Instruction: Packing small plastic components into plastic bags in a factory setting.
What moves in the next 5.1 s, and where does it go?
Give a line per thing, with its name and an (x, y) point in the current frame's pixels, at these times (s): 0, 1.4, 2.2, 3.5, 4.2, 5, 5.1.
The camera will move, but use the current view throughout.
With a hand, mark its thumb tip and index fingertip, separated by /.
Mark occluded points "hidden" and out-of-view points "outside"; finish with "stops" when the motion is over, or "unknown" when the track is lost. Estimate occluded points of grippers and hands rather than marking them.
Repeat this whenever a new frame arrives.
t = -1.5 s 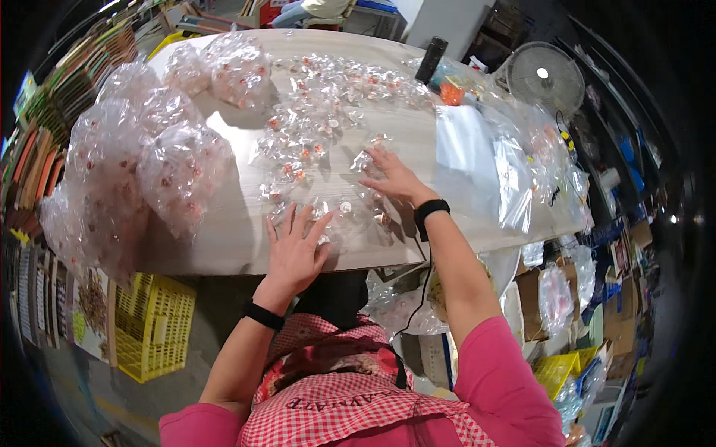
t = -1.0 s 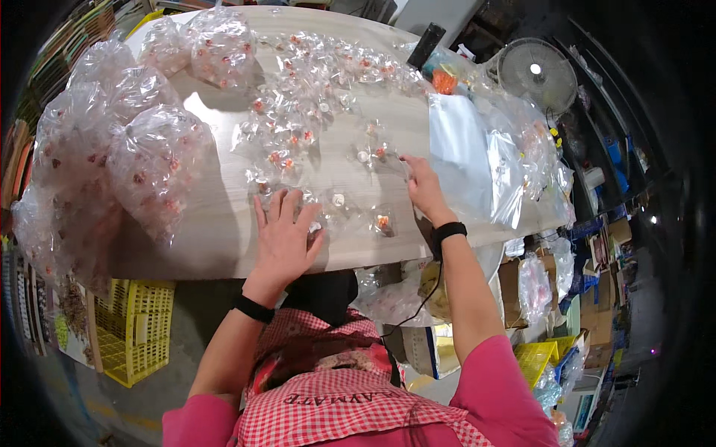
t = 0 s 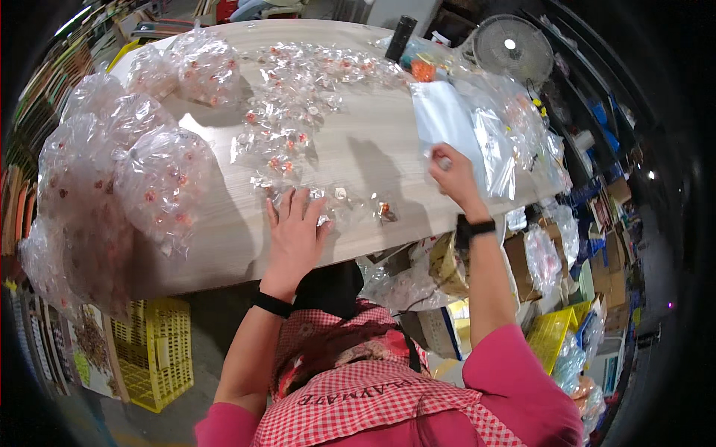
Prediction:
handful of small clear packets: (313, 202) (316, 217) (435, 224) hidden hidden hidden hidden
handful of small clear packets: hidden (282, 159) (285, 153) (343, 185) (337, 195) (462, 244) hidden
left hand: (328, 225)/(323, 201) (290, 230)/(292, 189) (273, 189)/(283, 163) (316, 218)/(316, 174) (310, 226)/(325, 204) (341, 118)/(336, 97) (344, 123)/(336, 104)
right hand: (435, 167)/(436, 157) (332, 209)/(325, 187) (459, 207)/(436, 200) (387, 184)/(379, 153) (355, 200)/(351, 186) (453, 244)/(460, 227) (430, 234)/(433, 214)

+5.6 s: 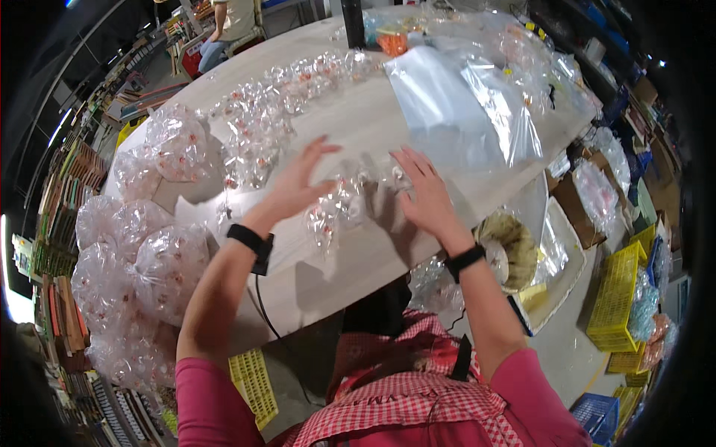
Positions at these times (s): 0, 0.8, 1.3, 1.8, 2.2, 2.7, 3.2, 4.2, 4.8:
handful of small clear packets: (339, 207) (326, 211) (415, 233) (494, 251) hidden hidden hidden hidden hidden
handful of small clear packets: hidden hidden (257, 155) (307, 168) (352, 204) (313, 218) (301, 207) (306, 200) (308, 203)
left hand: (341, 190)/(343, 159) (318, 234)/(315, 217) (255, 168)/(231, 149) (316, 185)/(310, 162) (344, 232)/(346, 198) (349, 232)/(329, 200) (334, 216)/(325, 207) (337, 211)/(335, 195) (336, 215)/(334, 199)
right hand: (406, 193)/(397, 158) (326, 229)/(317, 198) (413, 242)/(406, 223) (494, 254)/(497, 227) (415, 192)/(402, 157) (377, 186)/(367, 172) (383, 141)/(387, 138) (353, 140)/(352, 124) (370, 143)/(370, 138)

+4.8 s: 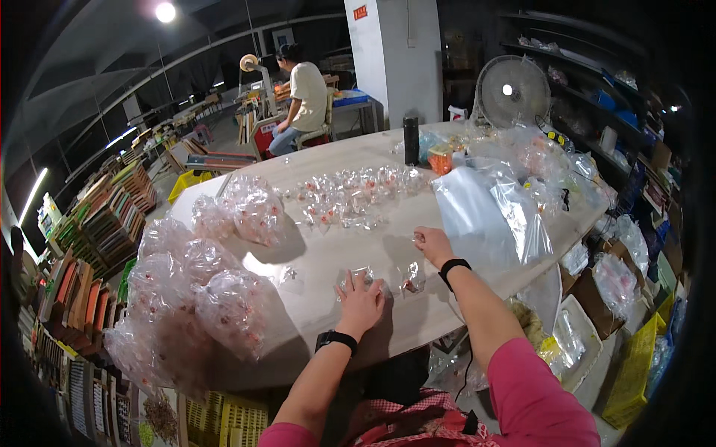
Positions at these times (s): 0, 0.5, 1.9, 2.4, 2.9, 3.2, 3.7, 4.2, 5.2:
handful of small clear packets: (358, 283) (359, 281) (357, 290) (525, 317) hidden hidden hidden hidden hidden
handful of small clear packets: hidden hidden (348, 214) (347, 207) (355, 221) (374, 239) (370, 269) (360, 271) (350, 285)
left hand: (380, 296)/(380, 283) (382, 296)/(380, 280) (340, 280)/(352, 278) (352, 219)/(345, 190) (378, 231)/(369, 210) (392, 261)/(386, 237) (379, 296)/(371, 269) (367, 291)/(361, 278) (343, 300)/(340, 284)
right hand: (414, 242)/(414, 238) (423, 289)/(418, 279) (366, 299)/(360, 280) (518, 315)/(522, 301) (510, 319)/(515, 305) (459, 303)/(460, 287) (402, 255)/(396, 232) (408, 244)/(409, 228) (506, 311)/(515, 294)

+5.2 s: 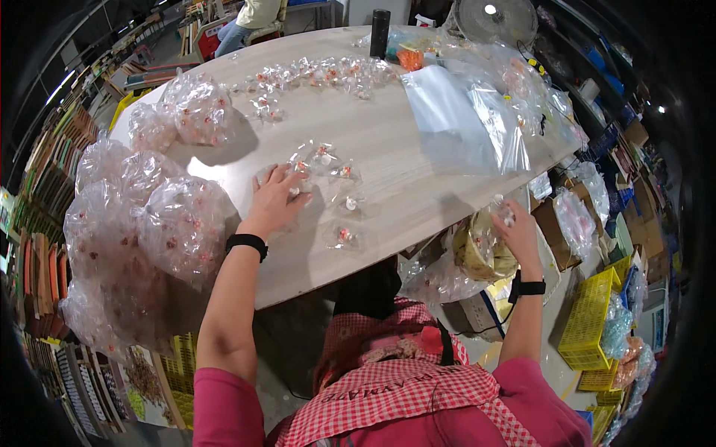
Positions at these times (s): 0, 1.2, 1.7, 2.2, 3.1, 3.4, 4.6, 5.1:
large clear plastic bag of packets: (445, 279) (445, 279) (445, 279) (445, 279) (457, 283) (464, 286) (452, 284) (447, 281)
handful of small clear packets: (317, 179) (303, 179) (438, 179) (492, 240) hidden hidden hidden hidden
left hand: (307, 198)/(303, 179) (305, 190)/(298, 177) (312, 177)/(303, 181) (377, 121)/(373, 113) (468, 271)/(447, 251) (486, 272)/(459, 249) (447, 268)/(446, 263) (432, 255)/(431, 254)
right hand: (490, 220)/(497, 203) (320, 179)/(314, 168) (428, 191)/(427, 177) (486, 242)/(488, 219) (476, 260)/(470, 253) (478, 273)/(473, 273) (528, 244)/(527, 230) (503, 242)/(490, 236)

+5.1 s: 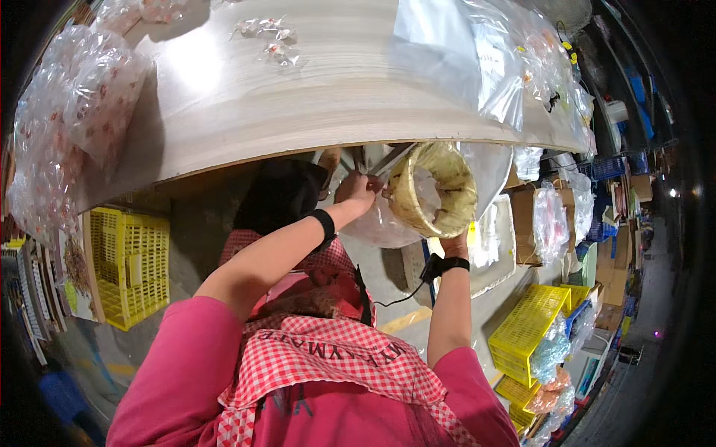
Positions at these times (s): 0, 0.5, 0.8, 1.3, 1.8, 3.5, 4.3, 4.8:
large clear plastic bag of packets: (383, 221) (412, 216) (399, 238) (385, 255) (386, 268) (227, 234) (235, 246) (215, 235)
left hand: (376, 187)/(377, 185) (391, 182)/(397, 183) (394, 199)/(400, 199) (388, 237)/(388, 244) (392, 241)/(396, 247) (132, 251)/(143, 240) (136, 269)/(145, 262) (163, 285)/(134, 211)
right hand: (464, 206)/(452, 194) (478, 193)/(466, 185) (460, 218)/(451, 207) (412, 258)/(402, 259) (410, 264)/(402, 270) (359, 206)/(354, 197) (355, 207)/(354, 178) (278, 176)/(263, 194)

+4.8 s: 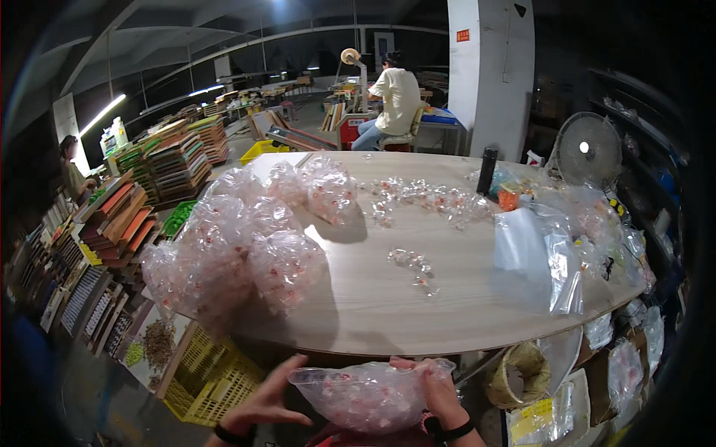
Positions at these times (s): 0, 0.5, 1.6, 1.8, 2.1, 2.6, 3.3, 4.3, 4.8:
large clear plastic bag of packets: (367, 397) (379, 409) (377, 406) (376, 406) (378, 400) (384, 395) (382, 415) (384, 404) (383, 406)
left hand: (312, 417)/(305, 363) (373, 386)/(386, 395) (384, 431)/(381, 416) (382, 430)/(380, 416) (377, 415)/(377, 410) (340, 372)/(359, 393) (362, 403)/(371, 418) (374, 400)/(380, 401) (374, 419)/(382, 420)
right hand: (428, 366)/(410, 376) (419, 370)/(413, 387) (379, 425)/(385, 405) (378, 423)/(385, 402) (382, 408)/(385, 391) (415, 369)/(404, 380) (386, 401)/(378, 403) (385, 421)/(383, 415) (381, 388)/(375, 374)

